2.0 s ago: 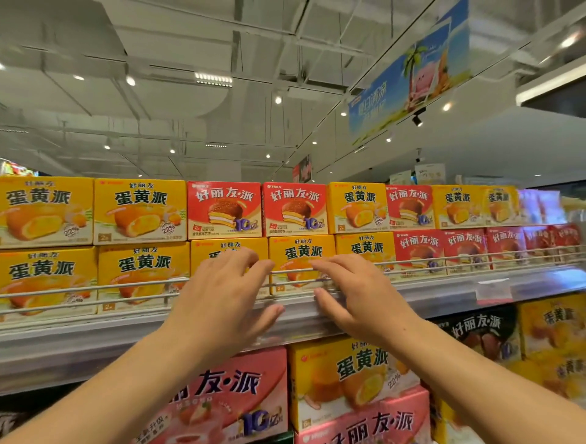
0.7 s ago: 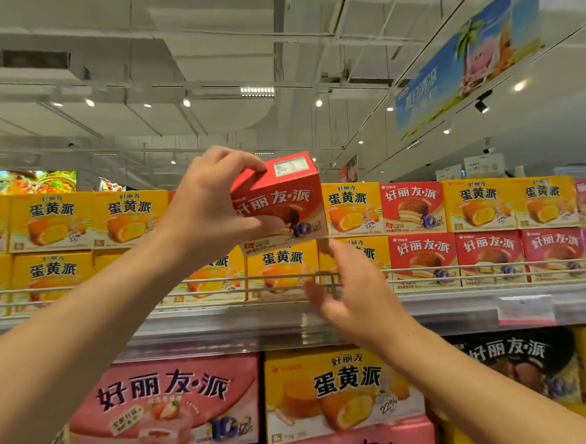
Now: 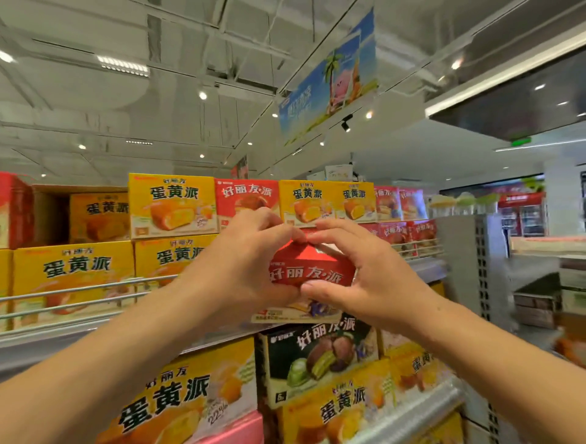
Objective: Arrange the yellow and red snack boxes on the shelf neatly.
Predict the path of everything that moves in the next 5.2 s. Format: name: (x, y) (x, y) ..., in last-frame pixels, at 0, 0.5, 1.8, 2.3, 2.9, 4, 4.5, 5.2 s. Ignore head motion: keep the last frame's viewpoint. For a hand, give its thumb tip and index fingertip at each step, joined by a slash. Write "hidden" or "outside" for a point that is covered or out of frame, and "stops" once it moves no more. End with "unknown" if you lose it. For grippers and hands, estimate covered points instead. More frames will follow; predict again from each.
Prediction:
small red Choco Pie box: (307, 279) (395, 258) (327, 151) (309, 164) (306, 204) (298, 203) stops
small yellow egg-yolk pie box: (307, 202) (307, 202) (301, 246) (293, 246) (290, 242) (287, 241) (235, 252) outside
small yellow egg-yolk pie box: (355, 201) (355, 201) (355, 201) (355, 201) (355, 201) (363, 200) (358, 224) (3, 180)
left hand: (306, 294)/(309, 229) (401, 224)/(370, 189) (300, 277)/(303, 212) (290, 277)/(296, 212) (290, 271)/(294, 208) (292, 265)/(287, 203) (233, 295)/(231, 199) outside
right hand: (301, 286)/(300, 231) (399, 255)/(388, 227) (329, 142)/(327, 121) (304, 152)/(302, 133) (300, 195)/(296, 186) (357, 211)/(351, 179) (352, 246)/(331, 180) outside

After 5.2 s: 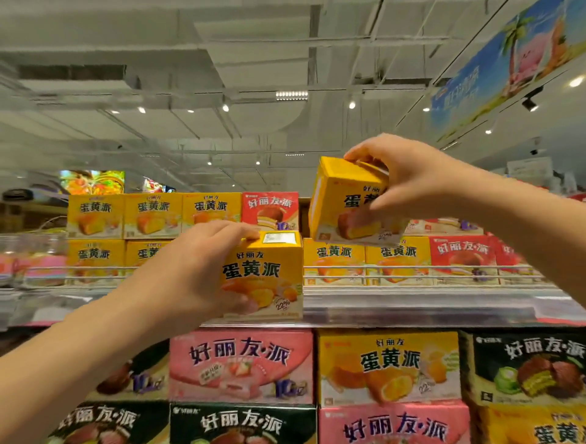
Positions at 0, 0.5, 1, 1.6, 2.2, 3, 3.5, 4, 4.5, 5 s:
small red Choco Pie box: (270, 213) (270, 213) (270, 213) (270, 213) (272, 215) (269, 207) (283, 219) (326, 281) (337, 282) (335, 279)
small yellow egg-yolk pie box: (257, 276) (234, 251) (224, 254) (223, 255) (227, 259) (223, 264) (165, 230) (268, 160) (272, 170) (274, 174)
small yellow egg-yolk pie box: (359, 202) (332, 170) (329, 175) (334, 214) stops
left hand: (257, 312)/(266, 233) (231, 282)/(240, 219) (225, 282)/(236, 224) (222, 283)/(236, 227) (228, 288)/(234, 225) (219, 296)/(224, 235) (159, 269)/(175, 199) (268, 182)/(269, 132) (273, 187)/(271, 147) (276, 188)/(276, 149)
right hand: (350, 224)/(339, 162) (319, 183)/(312, 144) (314, 185)/(311, 154) (317, 221)/(322, 208) (261, 221)/(272, 193) (262, 222)/(262, 186) (278, 226)/(274, 187) (315, 288)/(311, 228) (328, 287)/(324, 232) (327, 285)/(319, 229)

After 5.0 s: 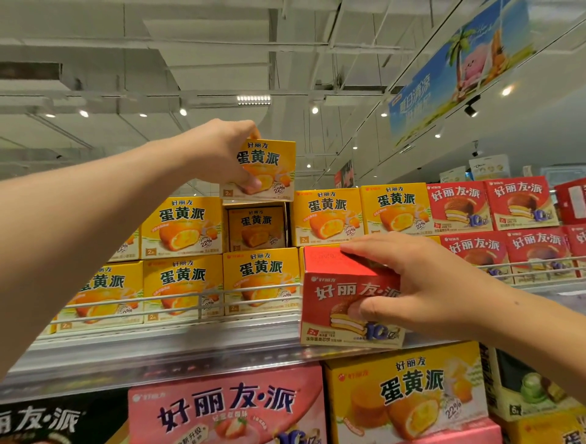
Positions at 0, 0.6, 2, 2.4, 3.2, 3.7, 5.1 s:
small red Choco Pie box: (353, 298) (342, 298) outside outside (583, 164) (580, 163) outside
small yellow egg-yolk pie box: (257, 171) (258, 200) hidden hidden hidden hidden hidden
left hand: (262, 188)/(257, 142) (262, 216)/(256, 171) outside outside (541, 202)/(505, 175) (554, 204)/(504, 171) outside
right hand: (349, 309)/(328, 235) (340, 309)/(321, 239) outside outside (570, 157)/(543, 138) (565, 155)/(540, 138) outside

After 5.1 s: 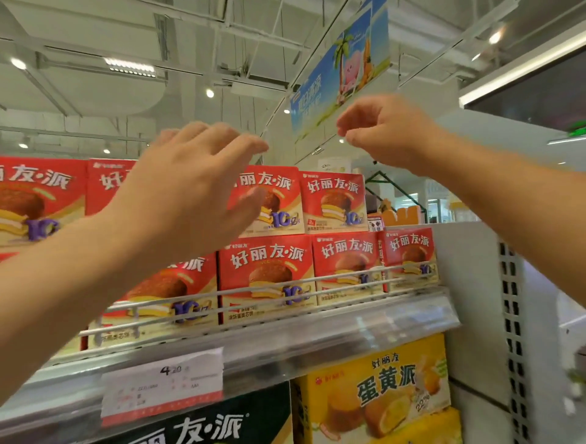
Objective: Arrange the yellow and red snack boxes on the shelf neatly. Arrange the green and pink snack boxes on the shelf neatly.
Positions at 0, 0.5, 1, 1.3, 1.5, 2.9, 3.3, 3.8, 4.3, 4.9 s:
small red Choco Pie box: (375, 222) (387, 218) (381, 214) (378, 212) (378, 210) (399, 199) (391, 201) (393, 200) (389, 195) (389, 195)
left hand: (271, 190)/(262, 147) (312, 264)/(323, 243) unknown
right hand: (344, 137)/(332, 125) (352, 214)/(371, 214) unknown

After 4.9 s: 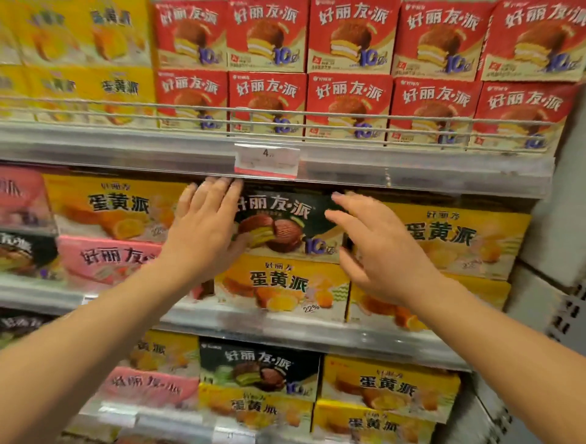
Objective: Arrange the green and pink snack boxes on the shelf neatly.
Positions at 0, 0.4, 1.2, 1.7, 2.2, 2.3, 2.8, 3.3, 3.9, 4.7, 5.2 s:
dark green matcha pie box: (279, 222) (255, 222) (127, 297) (11, 302) outside outside (26, 319) (146, 313) (179, 313) (5, 319) outside
large yellow egg-yolk pie box: (117, 209) (117, 209) (117, 209) (117, 209) (133, 208) (132, 207) (159, 208) (269, 220) (294, 221) (302, 223) (302, 223)
left hand: (246, 235)/(232, 185) (235, 241)/(220, 190) (112, 300)/(119, 263) (3, 311)/(24, 276) outside/(12, 275) outside/(16, 274) (37, 328)/(58, 284) (133, 318)/(140, 277) (151, 319)/(158, 276) outside/(19, 282) outside
right hand: (341, 249)/(332, 212) (308, 239)/(322, 202) (218, 288)/(233, 250) (101, 226)/(123, 192) (127, 221)/(161, 194) (128, 220)/(157, 182) (172, 232)/(171, 177) (266, 233)/(291, 198) (291, 231)/(306, 193) (57, 323)/(109, 263) outside

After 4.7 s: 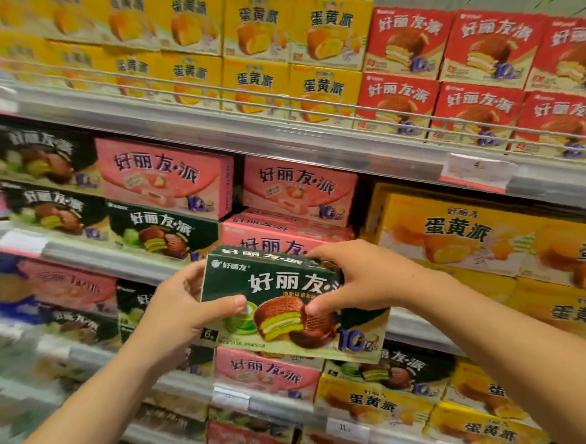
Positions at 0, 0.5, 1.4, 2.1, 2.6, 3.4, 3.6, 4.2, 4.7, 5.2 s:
dark green matcha pie box: (296, 305) (89, 265) (112, 244) (152, 254) (207, 257) (208, 261) (208, 265) (104, 212) (126, 178) (154, 184)
pink strawberry pie box: (163, 178) (163, 178) (170, 178) (201, 183) (285, 197) (296, 201) (285, 197) stops
left hand: (250, 313)/(234, 267) (35, 283)/(72, 277) (60, 250)/(88, 252) (98, 256)/(131, 252) (160, 266)/(174, 255) (164, 274)/(172, 267) (160, 277)/(171, 270) (51, 234)/(87, 220) (53, 159)/(62, 134) (66, 161)/(66, 132)
right hand: (305, 312)/(302, 255) (72, 262)/(135, 220) (173, 193)/(201, 156) (212, 205)/(238, 164) (293, 212)/(321, 174) (310, 215)/(335, 171) (267, 216)/(275, 188) (131, 225)/(111, 176) (146, 185)/(135, 142) (174, 188)/(163, 149)

